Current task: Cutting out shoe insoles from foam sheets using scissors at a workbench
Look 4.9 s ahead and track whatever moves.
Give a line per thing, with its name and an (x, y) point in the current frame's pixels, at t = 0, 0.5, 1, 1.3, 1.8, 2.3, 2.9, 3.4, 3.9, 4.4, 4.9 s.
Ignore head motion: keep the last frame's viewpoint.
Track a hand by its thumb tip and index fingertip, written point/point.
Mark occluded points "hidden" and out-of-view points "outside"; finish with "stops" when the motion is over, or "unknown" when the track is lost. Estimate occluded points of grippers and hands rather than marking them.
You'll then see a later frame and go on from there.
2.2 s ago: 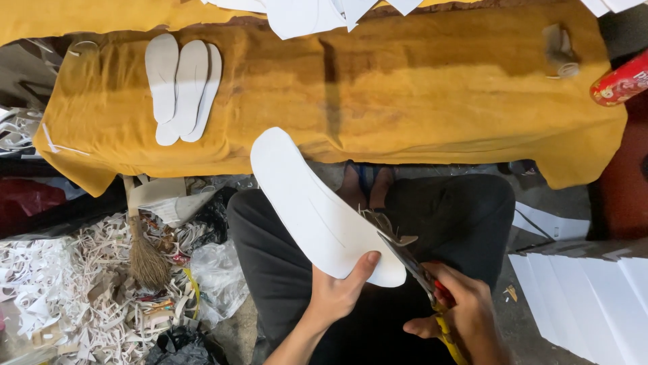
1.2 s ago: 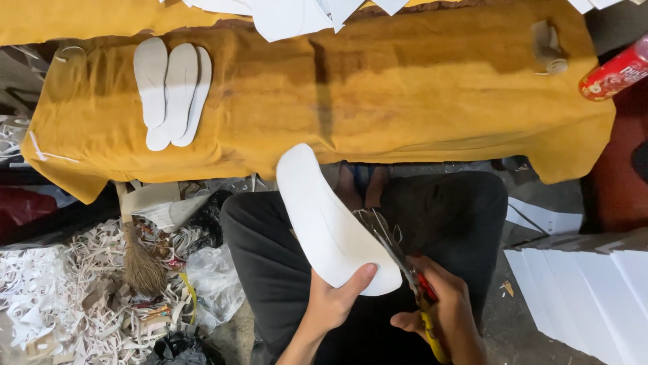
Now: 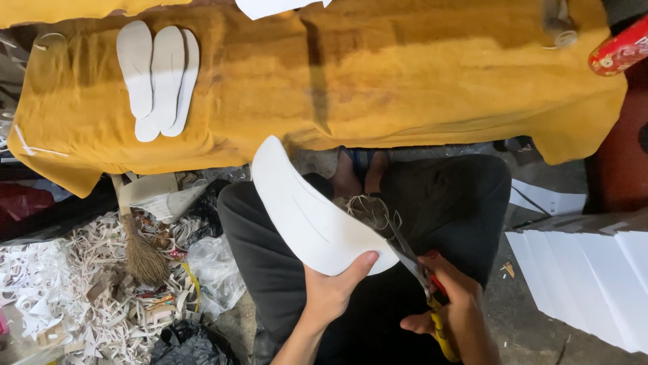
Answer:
white foam insole: (309, 217) (302, 221) (301, 218) (302, 218) (313, 214) (329, 225) (328, 226) (338, 226) (344, 238) (340, 245) (346, 257)
scissors with yellow and red handles: (425, 283) (419, 282) (418, 280) (422, 281) (446, 272) (416, 279) (411, 290) (414, 289) (404, 296) (392, 295) (399, 294)
left hand: (373, 253)/(362, 227) (368, 248)/(356, 229) (367, 247)/(355, 224) (367, 246)/(355, 224) (375, 249)/(367, 231) (354, 259)/(355, 254) (355, 252)/(349, 263) (361, 249)/(353, 239) (355, 238)/(356, 238) (354, 240)/(352, 237) (361, 252)/(352, 248)
right hand: (397, 324)/(418, 264) (387, 320)/(415, 264) (388, 313)/(415, 268) (392, 309)/(418, 266) (416, 290)/(419, 260) (385, 276)/(398, 297) (388, 323)/(401, 269) (385, 314)/(407, 272) (379, 336)/(388, 283) (363, 338)/(381, 308) (397, 330)/(377, 277)

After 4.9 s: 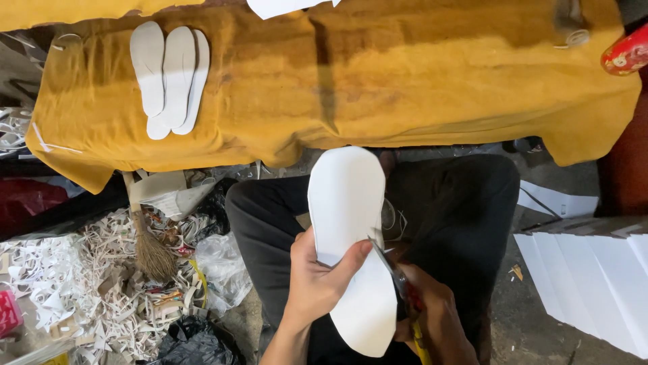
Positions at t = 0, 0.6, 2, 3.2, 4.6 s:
white foam insole: (352, 249) (358, 243) (368, 250) (374, 258) (381, 260)
scissors with yellow and red handles: (404, 289) (406, 284) (405, 269) stops
left hand: (367, 245)/(358, 241) (374, 240)/(370, 226) (382, 243)/(382, 233) (374, 229)/(354, 261) (382, 230)/(377, 249)
right hand: (402, 324)/(382, 272) (394, 296)/(388, 267) (398, 264)/(380, 271) (391, 278)/(382, 283) (396, 281)/(391, 283)

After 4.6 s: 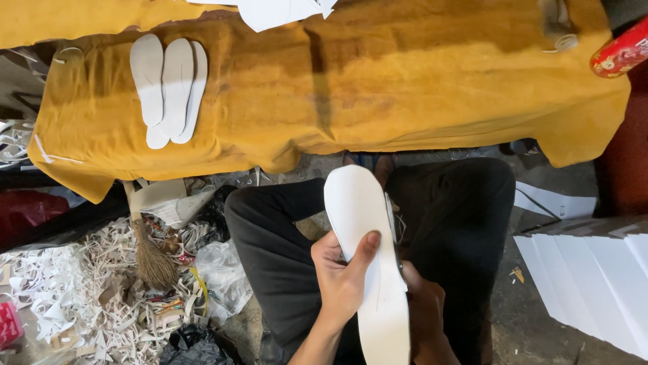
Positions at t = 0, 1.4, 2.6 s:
white foam insole: (375, 264) (340, 232) (357, 237)
scissors with yellow and red handles: (403, 273) (429, 283) (431, 280)
left hand: (375, 235)/(371, 253) (365, 251)/(331, 210) (382, 247)/(350, 208)
right hand: (392, 285)/(387, 287) (402, 324)/(423, 268) (404, 324)/(429, 269)

